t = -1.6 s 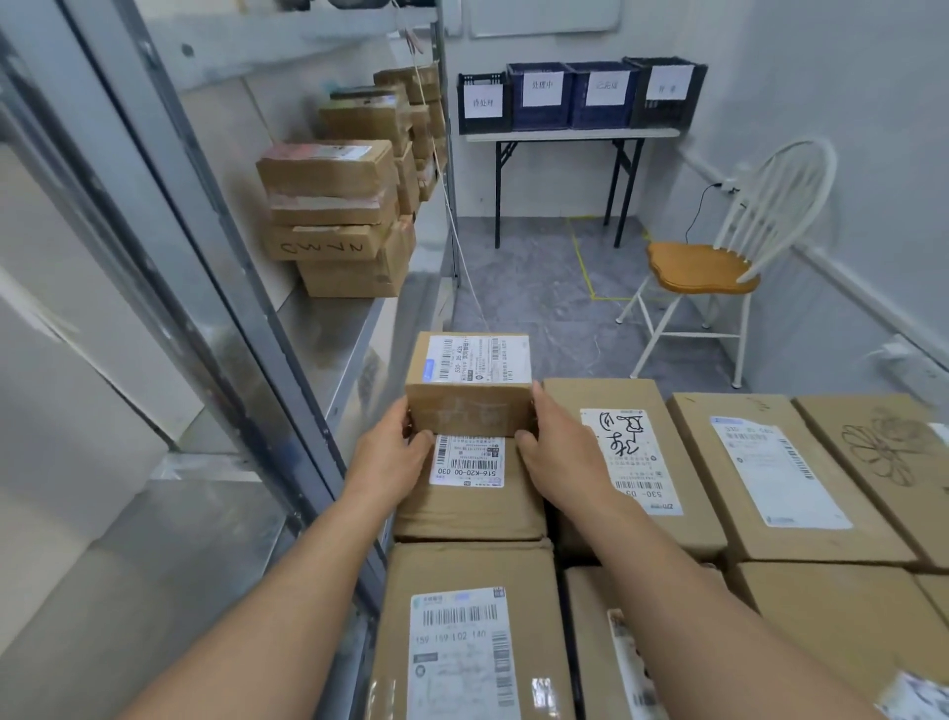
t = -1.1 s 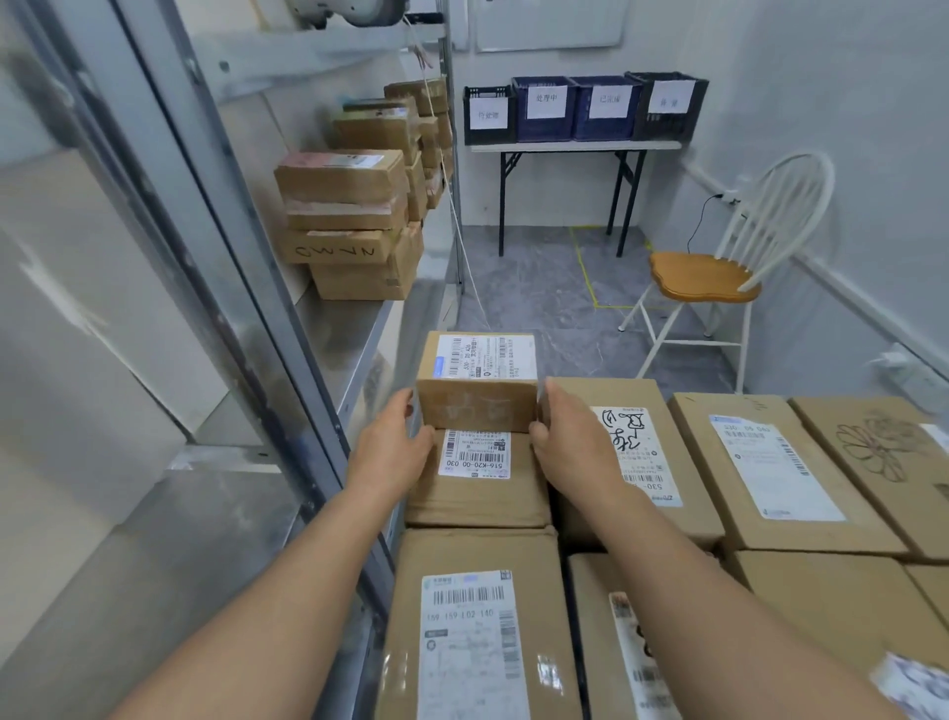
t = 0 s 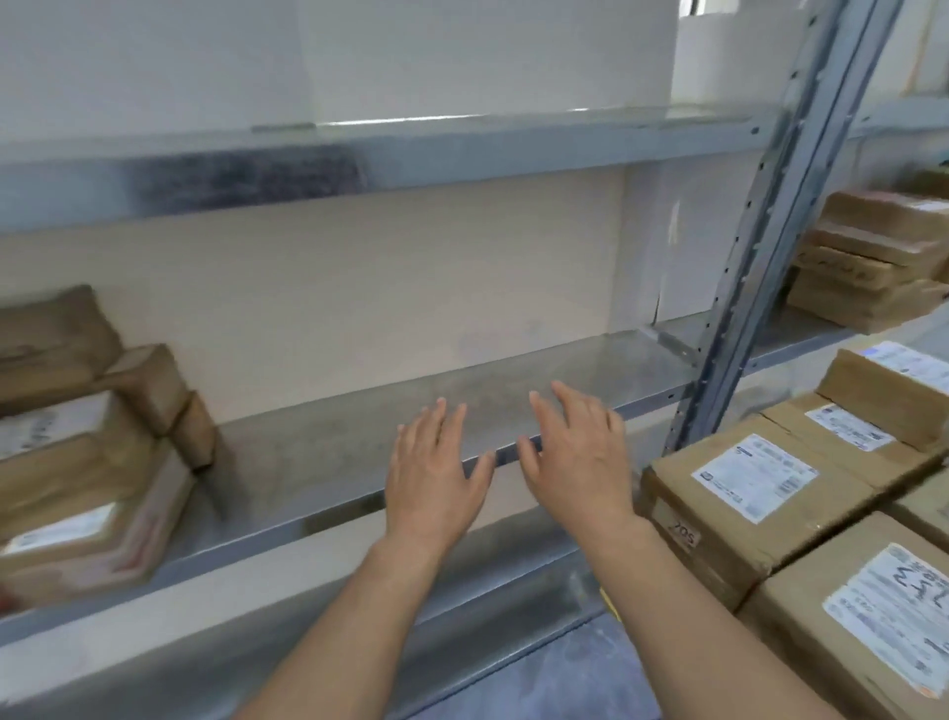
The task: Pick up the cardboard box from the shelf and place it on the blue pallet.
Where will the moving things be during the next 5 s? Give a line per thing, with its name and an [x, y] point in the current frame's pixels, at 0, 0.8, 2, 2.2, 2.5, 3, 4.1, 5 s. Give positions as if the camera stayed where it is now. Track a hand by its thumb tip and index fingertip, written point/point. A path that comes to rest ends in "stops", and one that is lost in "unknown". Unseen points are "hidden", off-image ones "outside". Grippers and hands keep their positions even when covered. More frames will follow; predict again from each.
small cardboard box with blue-marked label and handwritten 5550: [67, 450] [67, 450] [59, 457] [99, 438] [272, 411] [558, 403] [850, 393] [857, 412]
left hand: [490, 445]/[458, 399] [11, 493]/outside outside outside [213, 458]/[198, 415] [526, 442]/[504, 384] [782, 394]/[796, 366] [785, 417]/[801, 392]
right hand: [524, 462]/[540, 415] [118, 445]/[144, 393] [87, 458]/[74, 414] [132, 467]/[122, 414] [299, 447]/[311, 377] [590, 444]/[623, 387] [866, 442]/[912, 413] [891, 470]/[913, 455]

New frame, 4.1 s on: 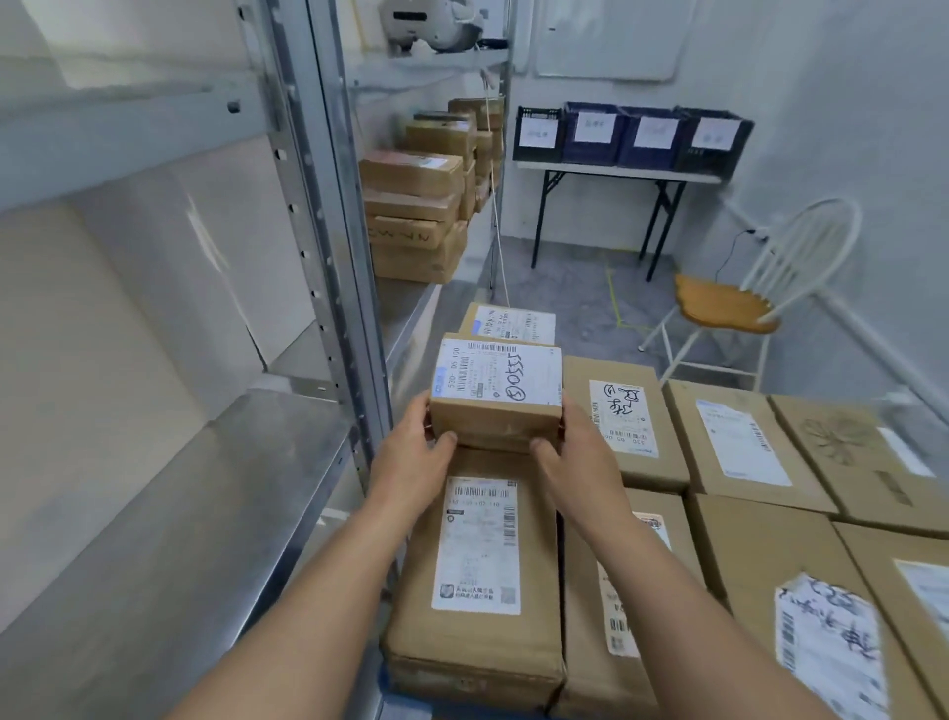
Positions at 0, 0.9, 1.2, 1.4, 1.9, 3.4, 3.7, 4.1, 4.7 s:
left hand: [451, 428]/[444, 387] [457, 431]/[454, 395] [459, 431]/[450, 390] [454, 438]/[437, 390] [457, 597]/[412, 541] unknown
right hand: [536, 439]/[544, 387] [553, 439]/[554, 413] [551, 441]/[550, 417] [561, 446]/[572, 411] [511, 577]/[497, 551] unknown

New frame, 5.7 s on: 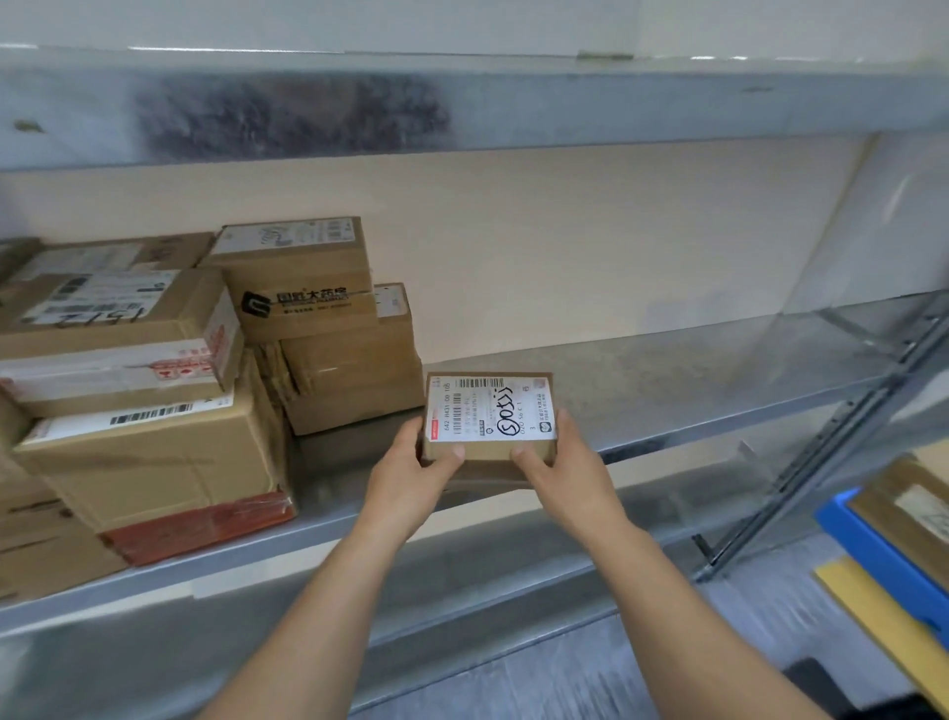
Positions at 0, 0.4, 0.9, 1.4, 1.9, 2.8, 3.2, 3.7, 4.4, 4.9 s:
small cardboard box with red-marked label and handwritten 5550: [489, 420] [608, 399] [887, 390] outside outside outside outside outside outside hidden
left hand: [460, 449]/[441, 412] [573, 446]/[568, 389] [840, 427]/[821, 367] outside outside outside outside outside/[927, 391] [676, 403]/[605, 330] [365, 457]/[302, 382]
right hand: [520, 448]/[533, 418] [628, 450]/[656, 395] [912, 444]/outside outside outside outside outside outside [719, 396]/[724, 367] [419, 450]/[439, 402]

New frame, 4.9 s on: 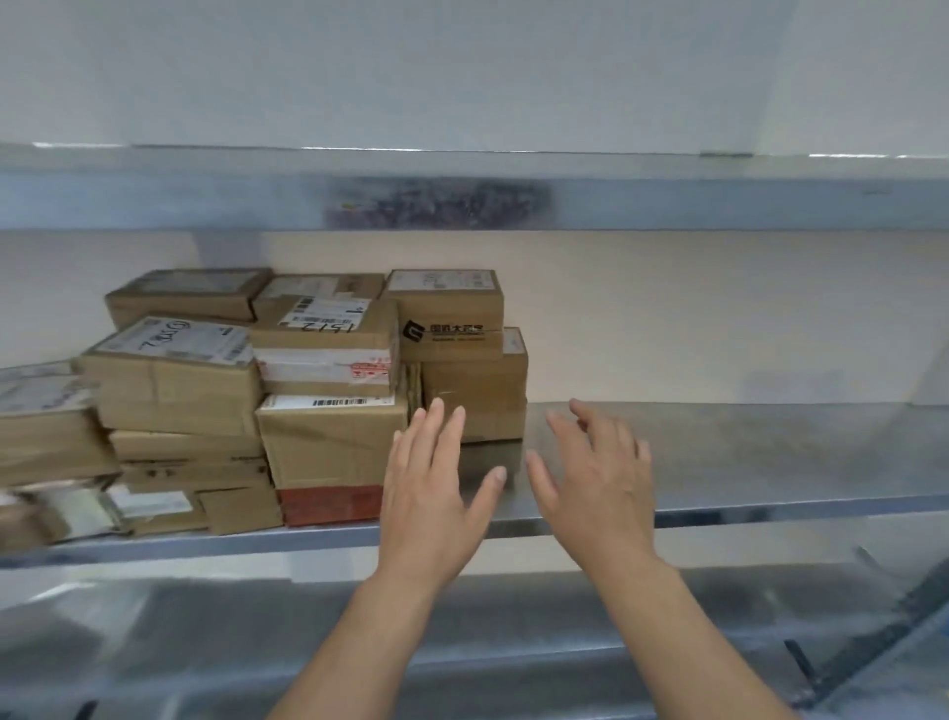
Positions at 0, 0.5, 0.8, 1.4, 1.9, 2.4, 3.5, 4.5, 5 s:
cardboard box with black printed logo: [443, 313] [443, 313] [443, 313] [443, 313] [453, 309] [474, 311] [579, 353] outside outside
left hand: [500, 459]/[457, 392] [481, 415]/[446, 353] [465, 370]/[425, 323] [491, 333]/[437, 296] [473, 316]/[410, 282] [446, 296]/[399, 278] [530, 391]/[511, 339] [881, 545]/[871, 456] outside
right hand: [536, 465]/[558, 426] [505, 431]/[523, 396] [513, 371]/[530, 346] [505, 294]/[524, 288] [506, 286]/[509, 280] [522, 284]/[526, 292] [627, 403]/[641, 354] outside outside

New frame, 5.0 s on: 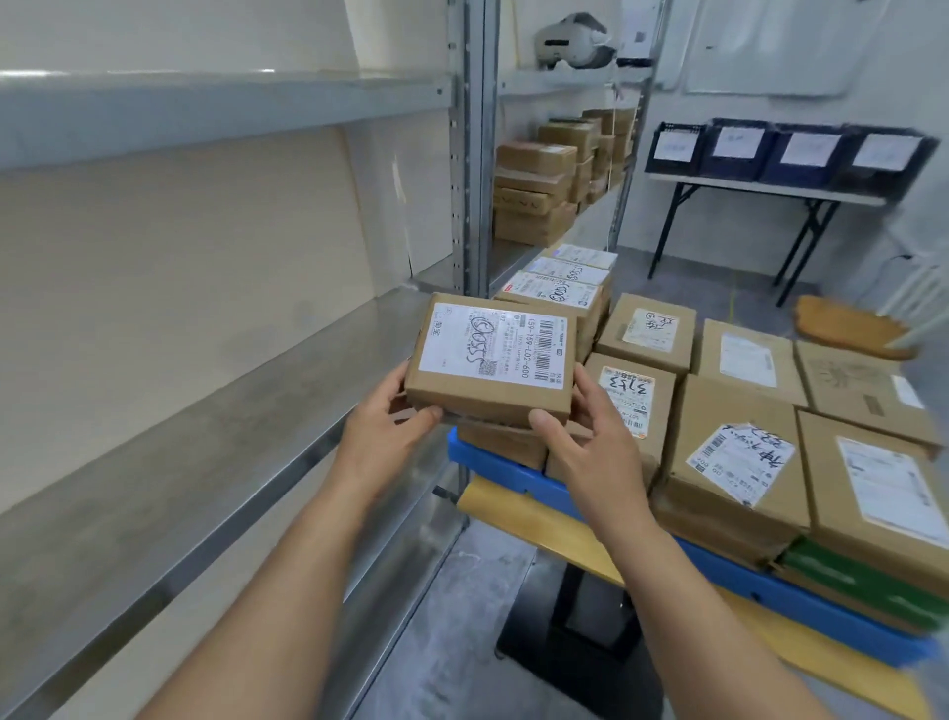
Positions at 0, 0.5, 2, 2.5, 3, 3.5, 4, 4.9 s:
cardboard box with black printed logo: [494, 359] [526, 332] [524, 355] stops
left hand: [435, 414]/[432, 360] [470, 363]/[470, 311] [451, 411]/[433, 361] [378, 509]/[341, 472] outside unknown
right hand: [533, 411]/[569, 358] [557, 383]/[588, 335] [520, 452]/[528, 435] [413, 515]/[426, 456] [80, 693]/[131, 566] outside unknown

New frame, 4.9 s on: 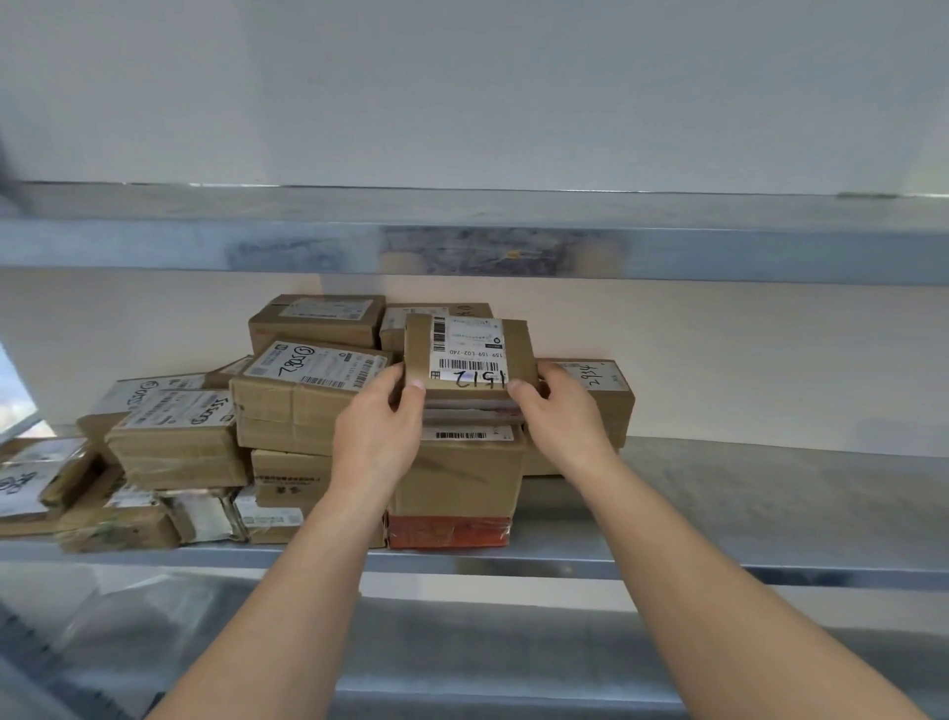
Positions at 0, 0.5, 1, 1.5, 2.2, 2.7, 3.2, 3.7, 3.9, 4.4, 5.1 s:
white-taped cardboard box marked 1512: [469, 365] [597, 380] [850, 463] outside outside outside outside outside outside outside outside
left hand: [414, 371]/[405, 355] [558, 431]/[542, 365] [807, 514]/[785, 441] outside outside outside outside outside outside outside outside
right hand: [514, 376]/[507, 367] [638, 431]/[657, 376] [908, 535]/[939, 469] outside outside unknown

